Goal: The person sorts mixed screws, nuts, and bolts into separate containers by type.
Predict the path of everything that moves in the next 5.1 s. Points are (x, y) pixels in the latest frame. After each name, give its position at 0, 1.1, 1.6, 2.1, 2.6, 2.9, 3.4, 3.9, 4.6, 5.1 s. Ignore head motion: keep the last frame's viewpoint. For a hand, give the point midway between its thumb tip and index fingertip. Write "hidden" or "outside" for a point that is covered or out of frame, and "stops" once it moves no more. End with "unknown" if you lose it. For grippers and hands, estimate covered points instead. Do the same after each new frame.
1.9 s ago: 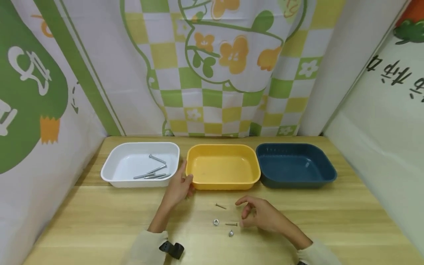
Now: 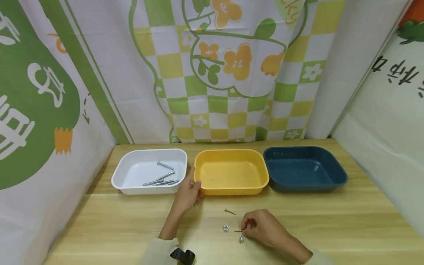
small brass screw: (239, 231) (241, 216) (242, 203) (240, 192) (239, 182) (240, 175) (239, 174) hidden hidden hidden
right hand: (245, 230) (244, 217) (245, 204) (246, 193) (245, 183) (245, 176) (244, 175) (245, 173) (254, 183) (261, 192)

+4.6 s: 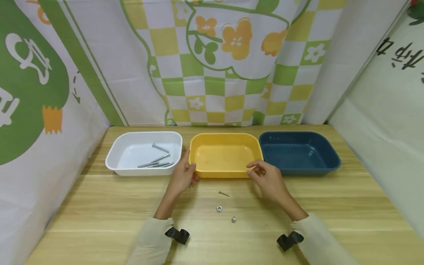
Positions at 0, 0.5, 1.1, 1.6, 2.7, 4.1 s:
right hand: (249, 169) (255, 178) (242, 187) (233, 192) (227, 196) (229, 191)

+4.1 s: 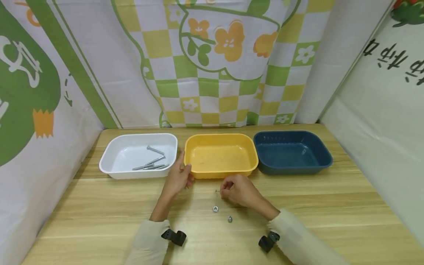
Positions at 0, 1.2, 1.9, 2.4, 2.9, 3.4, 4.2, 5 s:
small brass screw: (220, 191) (229, 165) hidden hidden hidden hidden hidden hidden
left hand: (191, 156) (190, 157) (190, 156) (191, 157) (191, 171) (195, 193) (198, 203) (218, 208)
right hand: (225, 191) (233, 165) (234, 161) (244, 157) (280, 146) (322, 142) (334, 150) (333, 151)

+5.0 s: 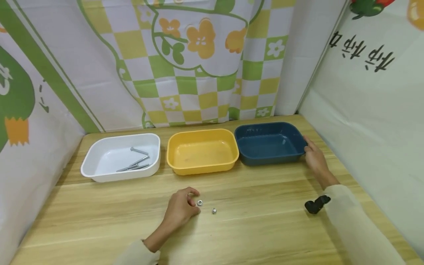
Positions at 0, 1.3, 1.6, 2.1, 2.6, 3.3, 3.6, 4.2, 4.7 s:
larger silver hex nut: (199, 202) (206, 195) (214, 188) (233, 169) (248, 154) (256, 150) stops
left hand: (201, 202) (209, 196) (217, 189) (237, 171) (251, 156) (259, 151) (259, 152) (259, 152) (261, 154)

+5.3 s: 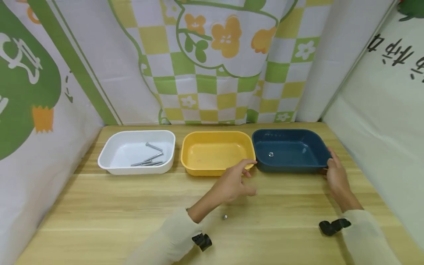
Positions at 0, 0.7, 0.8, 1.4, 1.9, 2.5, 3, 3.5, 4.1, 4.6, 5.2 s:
smaller silver nut: (225, 217) (225, 217) (225, 217) (225, 217) (225, 217) (229, 216) (235, 212) (248, 197) (264, 172) hidden hidden
left hand: (259, 176) (221, 186) (216, 188) (219, 205) (227, 210) (232, 217) (237, 213) (250, 198) (265, 172) (278, 163) (280, 161)

